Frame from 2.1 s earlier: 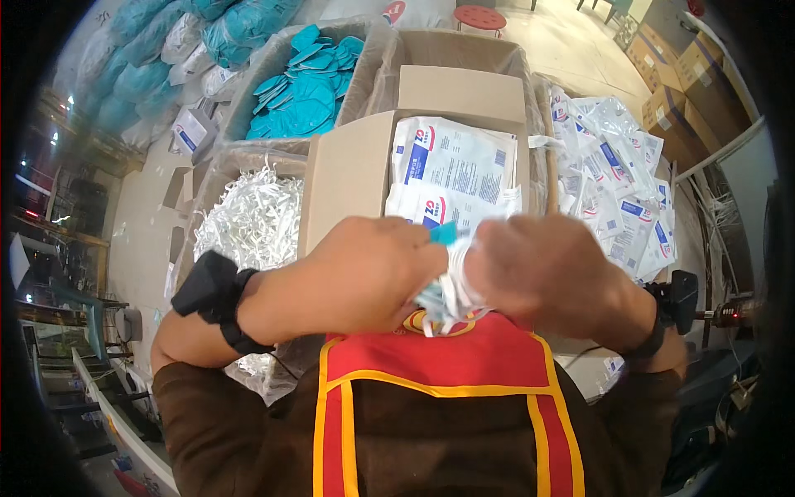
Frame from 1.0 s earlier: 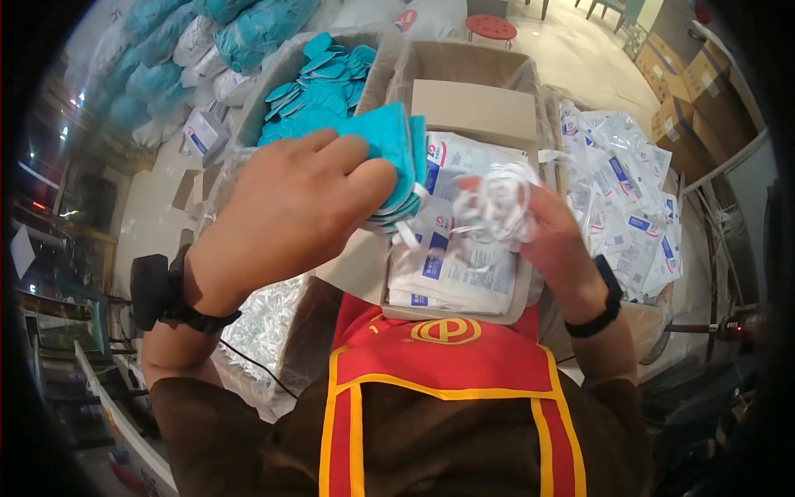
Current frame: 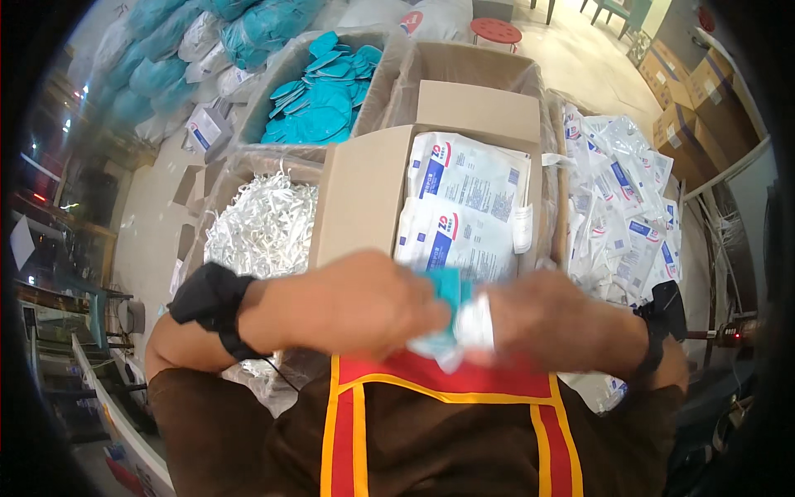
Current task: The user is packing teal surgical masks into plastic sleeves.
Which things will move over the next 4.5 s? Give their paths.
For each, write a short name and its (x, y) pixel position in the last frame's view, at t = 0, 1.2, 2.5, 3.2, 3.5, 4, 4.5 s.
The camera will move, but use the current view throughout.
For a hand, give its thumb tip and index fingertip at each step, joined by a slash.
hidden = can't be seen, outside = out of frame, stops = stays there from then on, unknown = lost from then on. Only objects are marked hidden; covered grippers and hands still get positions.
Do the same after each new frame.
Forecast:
bundle of white ear straps: (475, 323) (530, 249) hidden hidden hidden hidden hidden
small open cardboard box of mask packets: (457, 209) (457, 209) (418, 216) (431, 215) (434, 216) (432, 213) (442, 215)
left hand: (398, 335)/(416, 320) (345, 119)/(344, 121) (356, 302)/(358, 295) (331, 288)/(329, 268) (322, 278)/(320, 260) (343, 306)/(339, 289) (396, 318)/(397, 316)
right hand: (467, 357)/(484, 324) (521, 246)/(511, 233) (408, 286)/(375, 254) (442, 282)/(422, 243) (444, 298)/(435, 255) (435, 294)/(435, 251) (456, 275)/(441, 251)

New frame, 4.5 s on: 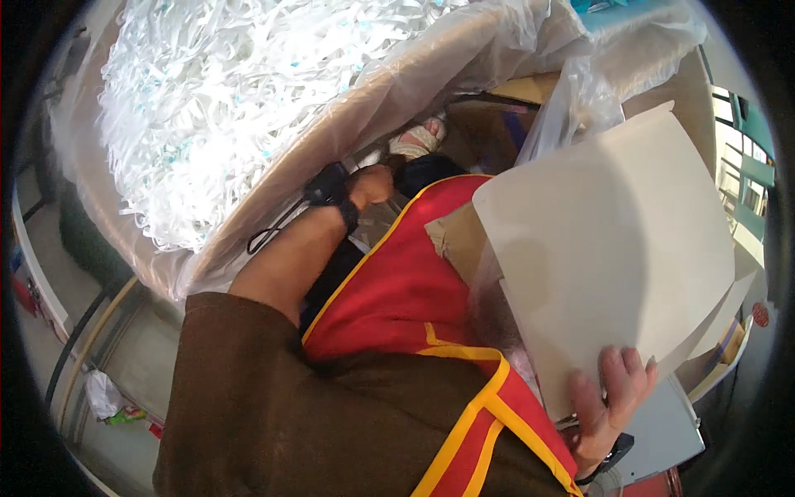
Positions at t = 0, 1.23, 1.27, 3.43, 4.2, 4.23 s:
small open cardboard box of mask packets: (602, 286) (627, 277) (626, 277) (634, 283) (651, 335) (648, 341)
right hand: (561, 403)/(583, 380) (593, 401)/(608, 388) (593, 401)/(608, 388) (562, 369)/(607, 321) (565, 357)/(617, 324) (564, 355)/(616, 324)

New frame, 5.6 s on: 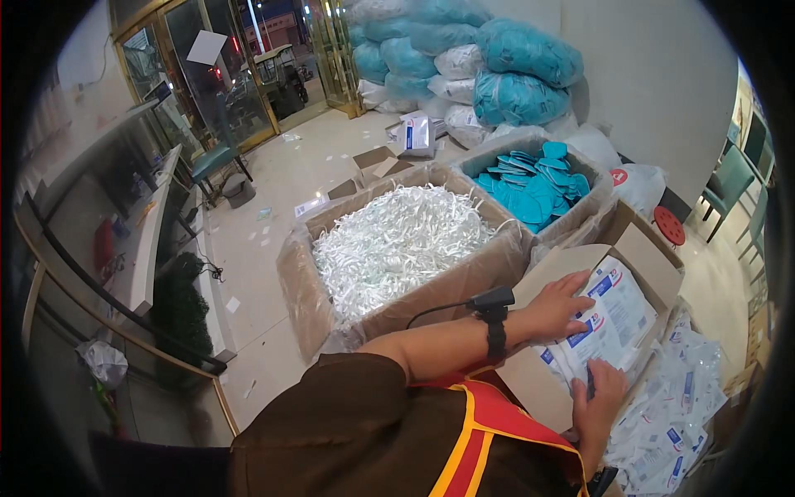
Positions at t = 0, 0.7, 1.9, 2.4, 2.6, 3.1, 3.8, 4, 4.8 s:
white printed plastic sleeves: (590, 342) (590, 342) (590, 342) (590, 342) (590, 342) (592, 345) (595, 345) (603, 341) (624, 314)
left hand: (580, 331)/(591, 304) (581, 330)/(592, 304) (574, 321)/(585, 296) (577, 318)/(588, 294) (577, 318)/(589, 293) (569, 326)/(580, 299) (590, 312)/(588, 313) (600, 309)/(588, 313) (580, 273)/(582, 262)
right hand: (579, 385)/(594, 365) (579, 386)/(592, 366) (572, 380)/(587, 363) (575, 376)/(589, 361) (576, 376)/(589, 362) (590, 346)/(602, 329) (597, 328)/(604, 324) (598, 325)/(604, 323) (619, 339)/(628, 342)

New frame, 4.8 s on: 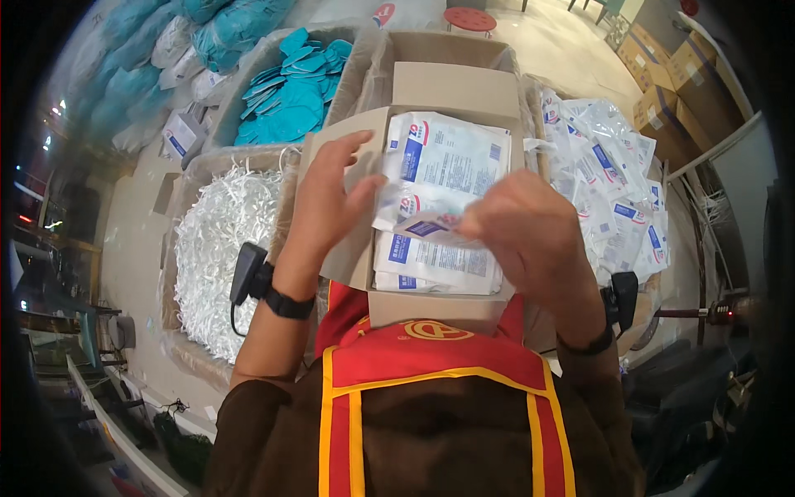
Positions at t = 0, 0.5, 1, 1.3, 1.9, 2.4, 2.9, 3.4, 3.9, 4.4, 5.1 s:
white printed plastic sleeves: (441, 226) (435, 271) (497, 218) (472, 208) (475, 222) (438, 292) (447, 265) (527, 260) (471, 290) (464, 288) (449, 322)
white printed mask packet: (447, 154) (447, 154) (447, 154) (429, 154) (437, 173) (421, 181) (426, 191) (482, 187) hidden hidden hidden
white printed mask packet: (435, 258) (435, 258) (435, 258) (435, 258) (435, 258) (435, 258) (435, 258) (435, 258) (415, 229) (415, 227) (408, 247)
bunch of teal folded masks: hidden hidden (263, 142) (303, 237) (387, 227) (351, 190) (350, 273) (249, 260) (326, 271) (344, 282) (376, 269)
left hand: (370, 165)/(364, 151) (425, 253)/(435, 232) (236, 175)/(230, 159) (265, 164)/(273, 172) (424, 147)/(419, 145) (363, 84)/(359, 105) (404, 201)/(406, 159) (197, 160)/(209, 149) (309, 184)/(313, 211) (373, 219)/(369, 212) (392, 179)/(392, 196)
right hand: (468, 237)/(484, 234) (438, 236)/(436, 235) (479, 145)/(487, 146) (450, 147)/(457, 129) (445, 156)/(454, 145) (456, 228)/(452, 228) (469, 202)/(475, 199) (550, 176)/(546, 182) (444, 237)/(443, 213) (439, 228)/(435, 199) (451, 267)/(436, 253)

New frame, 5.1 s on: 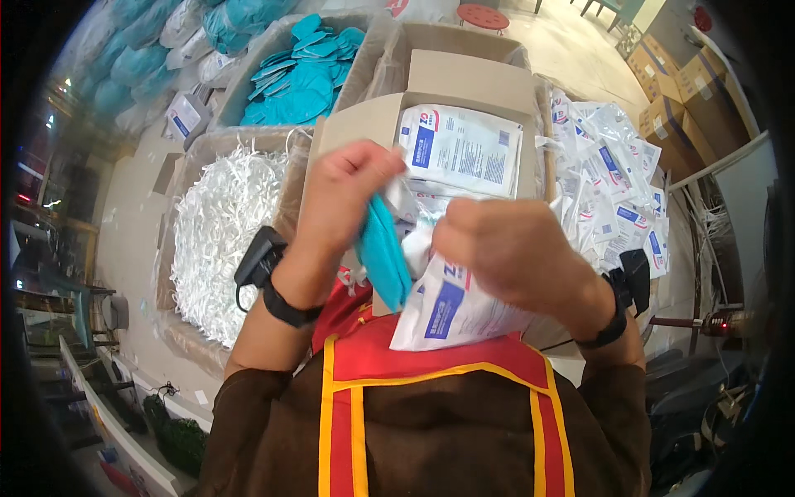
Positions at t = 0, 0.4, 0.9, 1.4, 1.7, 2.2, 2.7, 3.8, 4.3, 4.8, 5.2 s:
white printed plastic sleeves: (460, 304) (485, 301) (472, 301) (514, 223) (487, 205) (483, 217) (484, 243) (472, 296) (495, 270) (464, 313) (493, 289)
white printed mask packet: (422, 224) (445, 221) (449, 228) (470, 175) hidden hidden hidden hidden hidden hidden hidden
white printed mask packet: (460, 149) (460, 149) (460, 149) (460, 149) (436, 139) (436, 153) (440, 160) (462, 212) (471, 214) (473, 217) (459, 217)
bunch of teal folded masks: (383, 251) (339, 230) (383, 310) (280, 217) (297, 228) (357, 225) (377, 219) (366, 229) (383, 262) (360, 227) (341, 252)
left hand: (404, 161)/(401, 178) (375, 160)/(369, 148) (424, 267)/(450, 243) (235, 166)/(231, 156) (232, 144)/(248, 182) (381, 146)/(362, 158) (425, 148)/(421, 143) (397, 130)/(388, 148) (439, 202)/(439, 196) (369, 128)/(365, 138) (379, 191)/(388, 158)
right hand: (460, 251)/(446, 236) (507, 259)/(501, 246) (487, 249)/(477, 245) (518, 140)/(523, 146) (468, 148)/(466, 118) (462, 158)/(462, 130) (475, 174)/(475, 148) (458, 315)/(455, 309) (479, 210)/(486, 198) (487, 305)/(479, 290) (516, 231)/(515, 227)

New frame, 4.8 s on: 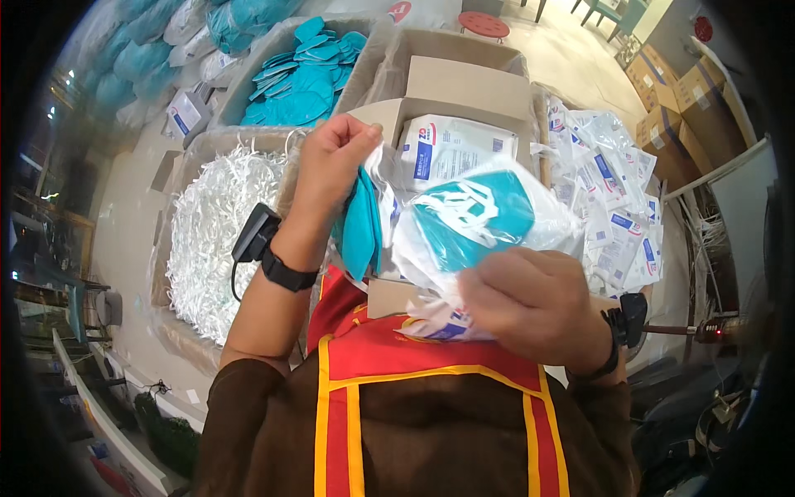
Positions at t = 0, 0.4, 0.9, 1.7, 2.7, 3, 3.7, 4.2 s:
white printed plastic sleeves: (460, 313) (489, 289) (465, 299) (553, 280) (581, 251) (581, 251) hidden hidden
white printed mask packet: (472, 217) (459, 213) (443, 230) (545, 214) hidden hidden hidden hidden
bunch of teal folded masks: (360, 226) (342, 249) (374, 307) (403, 193) (405, 193) (411, 192) (430, 178) (437, 191)
left hand: (374, 129)/(369, 140) (381, 190)/(392, 159) (418, 265)/(451, 223) (363, 182)/(354, 168) (370, 192)/(358, 181) (378, 192)/(364, 180) (405, 182)/(388, 167) (436, 196)/(414, 179)
right hand: (483, 304)/(476, 288) (513, 233)/(512, 229) (488, 247)/(482, 239) (583, 241)/(582, 229) (607, 227)/(622, 211) (576, 275)/(580, 241) (564, 258)/(564, 246) (492, 188)/(500, 149)

